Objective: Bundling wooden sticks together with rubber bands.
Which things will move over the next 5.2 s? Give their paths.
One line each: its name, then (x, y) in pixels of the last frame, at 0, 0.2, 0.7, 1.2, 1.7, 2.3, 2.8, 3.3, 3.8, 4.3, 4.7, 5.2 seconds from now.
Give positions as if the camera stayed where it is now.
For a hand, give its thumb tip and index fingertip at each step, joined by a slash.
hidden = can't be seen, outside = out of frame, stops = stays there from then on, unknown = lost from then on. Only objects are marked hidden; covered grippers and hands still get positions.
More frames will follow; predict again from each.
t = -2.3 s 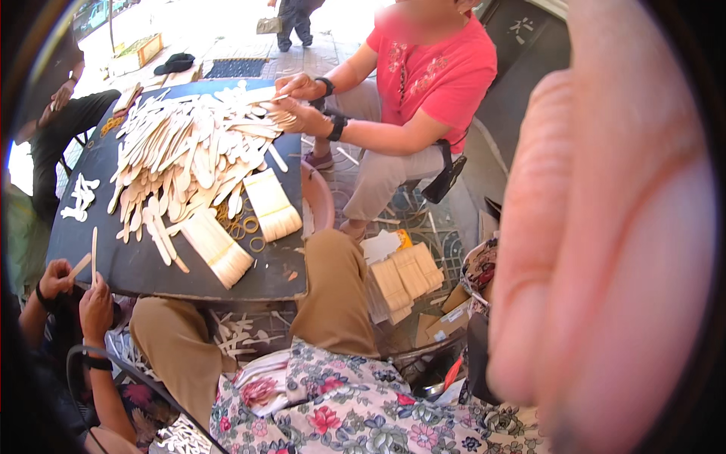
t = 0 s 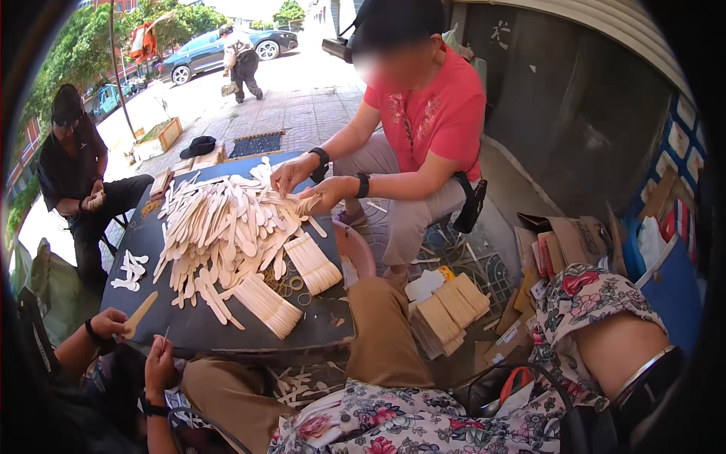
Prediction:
rubber-banded bundle of wooden spoons: (267, 305) (267, 305) (267, 305) (267, 305) (267, 305) (267, 305) (267, 305) (268, 316) (271, 321) (276, 333) stops
left hand: (166, 349)/(169, 348) (151, 350)/(149, 342) (144, 350)/(140, 343) (150, 359)/(144, 354) (146, 354)/(140, 348) outside (194, 353)/(195, 339) (251, 332)/(249, 330) (272, 339)/(269, 330) (271, 346)/(266, 334) (277, 352)/(272, 339) (267, 353)/(260, 336)

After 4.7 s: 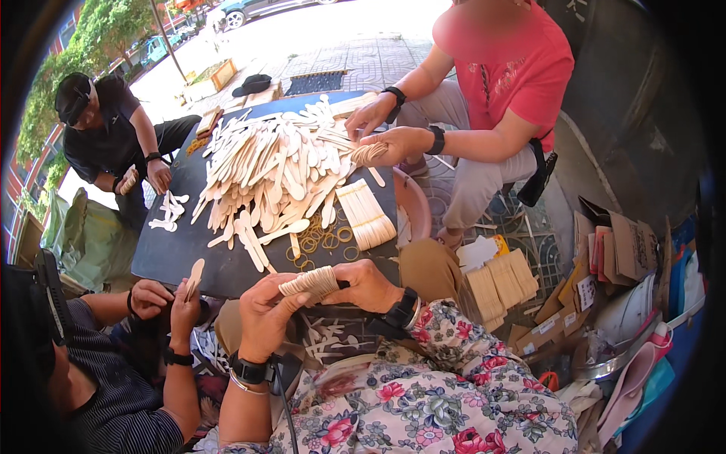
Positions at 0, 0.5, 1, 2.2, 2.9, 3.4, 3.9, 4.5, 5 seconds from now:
rubber-banded bundle of wooden spoons: (311, 285) (305, 284) (303, 288) (308, 289) (309, 286) (318, 272) (315, 276) (314, 276) (308, 276)
left hand: (307, 299)/(304, 284) (296, 299)/(291, 279) (314, 296)/(310, 277) (279, 286)/(306, 271) (284, 276)/(309, 270) (311, 265)/(324, 256) (329, 275)/(333, 260) (323, 265)/(330, 256) (328, 283)/(322, 257)

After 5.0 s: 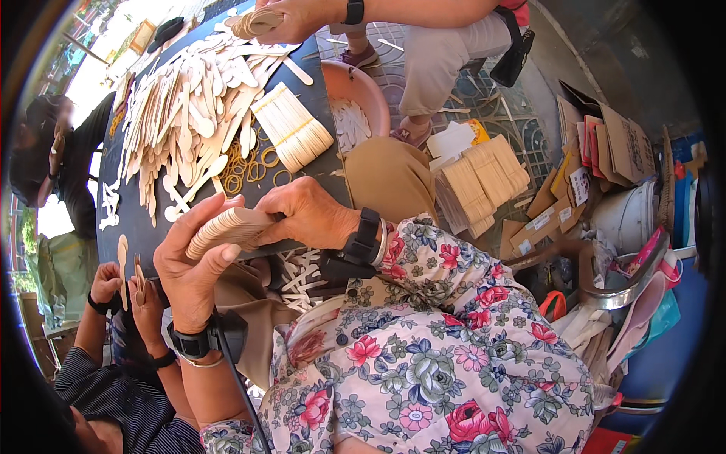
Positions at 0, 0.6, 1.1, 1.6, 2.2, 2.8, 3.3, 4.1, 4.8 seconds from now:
rubber-banded bundle of wooden spoons: (231, 232) (230, 222) (242, 231) (235, 231) (229, 229) (230, 250) (217, 233) (205, 220) (204, 230)
left hand: (240, 244)/(230, 208) (229, 237)/(227, 216) (204, 221)/(217, 211) (195, 231)/(207, 216) (193, 254)/(196, 228) (206, 297)/(181, 225) (239, 258)/(186, 212) (217, 241)/(177, 194) (211, 240)/(166, 210)
right hand: (265, 244)/(260, 221) (267, 240)/(261, 216) (261, 210)/(256, 199) (260, 229)/(257, 208) (263, 208)/(254, 209) (265, 223)/(248, 224) (244, 271)/(201, 200) (227, 263)/(197, 190) (276, 130)/(291, 99)

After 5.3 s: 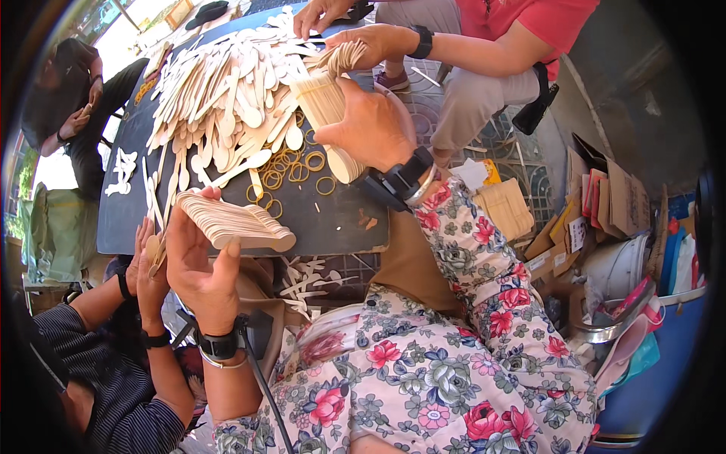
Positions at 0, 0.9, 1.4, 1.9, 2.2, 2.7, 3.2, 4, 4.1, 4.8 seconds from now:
rubber-banded bundle of wooden spoons: (235, 224) (225, 264) (225, 267) (222, 272) (222, 271) (230, 282) (262, 313) (277, 302) stops
rubber-banded bundle of wooden spoons: (328, 125) (259, 243) (259, 247) (257, 256) (257, 256) (260, 264) (278, 291) (292, 283) stops
left hand: (237, 240)/(191, 193) (260, 288)/(189, 228) (256, 287)/(199, 229) (261, 302)/(200, 233) (258, 297)/(200, 234) (271, 307)/(209, 240) (299, 322)/(233, 269) (291, 310)/(249, 266) (293, 310)/(249, 265) (305, 310)/(250, 263)
right hand: (324, 135)/(345, 92) (294, 273)/(243, 199) (288, 290)/(244, 214) (287, 303)/(243, 225) (287, 299)/(246, 225) (291, 302)/(249, 228) (286, 309)/(247, 247) (288, 307)/(253, 241) (289, 304)/(252, 238) (293, 301)/(255, 238)

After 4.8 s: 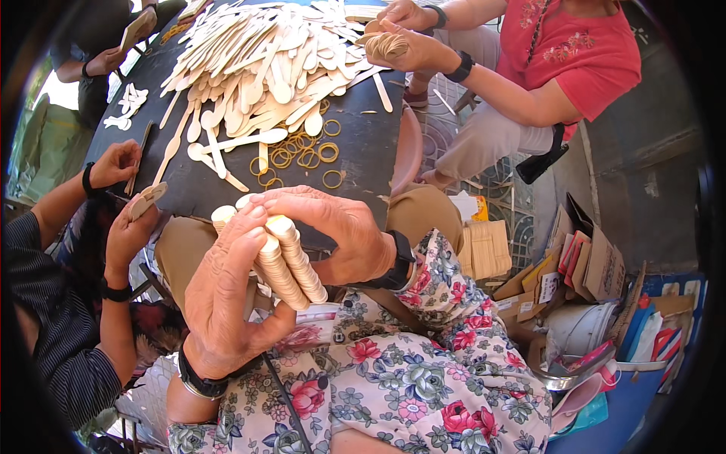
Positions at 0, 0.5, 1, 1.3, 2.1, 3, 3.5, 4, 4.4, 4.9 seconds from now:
rubber-banded bundle of wooden spoons: (279, 276) (278, 278) (279, 274) (280, 272) (285, 270) (254, 234) (255, 213) (246, 187) (253, 180) (275, 202)
rubber-banded bundle of wooden spoons: (296, 259) (295, 261) (295, 258) (301, 256) hidden (348, 191) (355, 118) (349, 99) (383, 109) (383, 109)
left hand: (298, 293)/(261, 231) (298, 296)/(261, 231) (298, 293)/(263, 230) (295, 286)/(262, 228) (295, 287)/(262, 224) (260, 266)/(212, 193) (206, 199)/(208, 174) (195, 172)/(206, 168) (205, 164)/(216, 159) (249, 167)/(234, 184)

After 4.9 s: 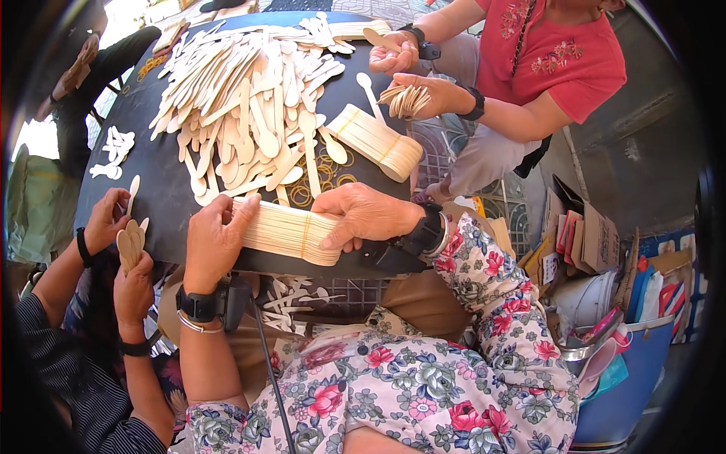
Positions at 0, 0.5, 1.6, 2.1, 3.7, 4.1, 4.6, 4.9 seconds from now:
rubber-banded bundle of wooden spoons: (286, 232) (311, 236) stops
single wooden spoon: hidden hidden (257, 76) (233, 164) (229, 163) (234, 154) (228, 154) (222, 163)
single wooden spoon: hidden hidden hidden hidden (266, 143) (252, 150) (253, 147) (239, 147)
left hand: (253, 202)/(240, 218) (251, 168)/(239, 173) (249, 153)/(257, 150) (232, 154)/(250, 153) (224, 159)/(264, 153) (231, 157)/(268, 148) (233, 162)/(259, 152) (229, 163)/(253, 155)
right hand: (324, 251)/(319, 232) (327, 174)/(334, 160) (283, 90)/(296, 91) (276, 152)/(288, 152) (278, 171)/(278, 174) (270, 181)/(271, 181) (265, 187)/(268, 189) (269, 185)/(272, 174)

